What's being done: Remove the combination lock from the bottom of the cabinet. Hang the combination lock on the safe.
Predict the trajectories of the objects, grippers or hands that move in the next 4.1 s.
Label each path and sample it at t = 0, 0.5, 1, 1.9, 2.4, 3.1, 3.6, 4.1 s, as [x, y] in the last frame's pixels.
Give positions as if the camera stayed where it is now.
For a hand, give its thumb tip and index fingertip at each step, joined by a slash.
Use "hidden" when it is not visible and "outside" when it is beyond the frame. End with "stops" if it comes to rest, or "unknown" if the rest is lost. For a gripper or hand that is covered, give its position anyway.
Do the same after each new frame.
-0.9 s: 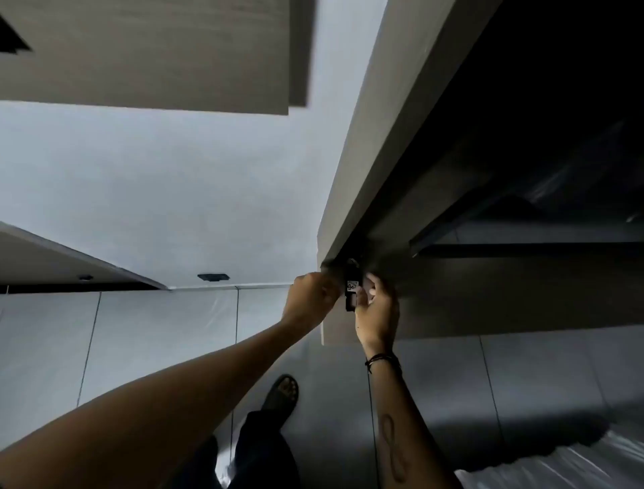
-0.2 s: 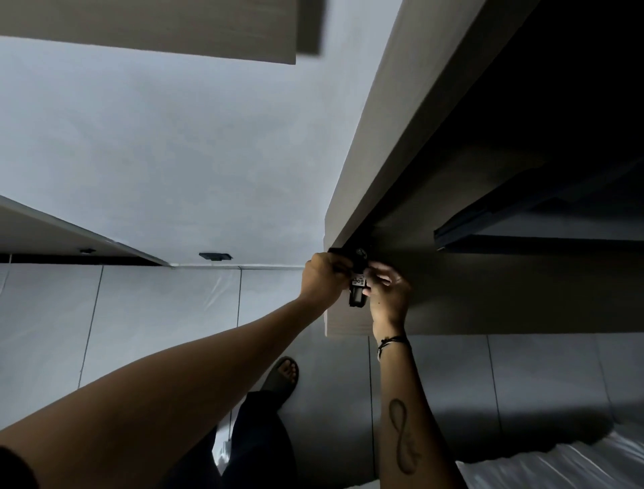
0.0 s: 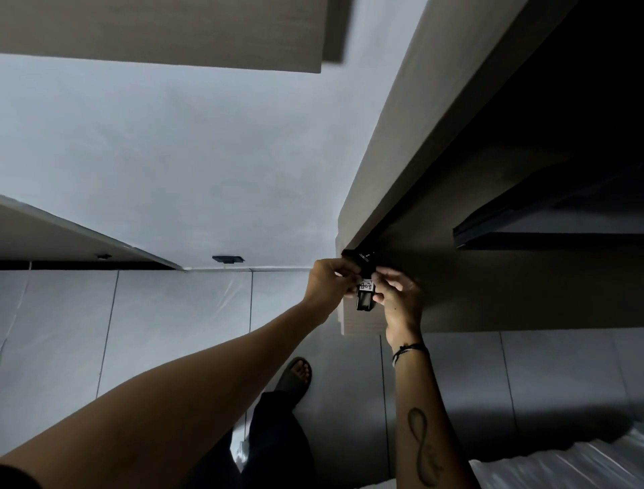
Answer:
black key tag with QR sticker and keys (combination lock): [366, 284] [287, 303] [139, 268] outside outside hidden hidden hidden
left hand: [353, 283]/[355, 278] [276, 298]/[278, 293] [129, 262]/[131, 252] outside unknown
right hand: [375, 275]/[376, 269] [294, 291]/[293, 284] [151, 250]/[140, 237] outside unknown

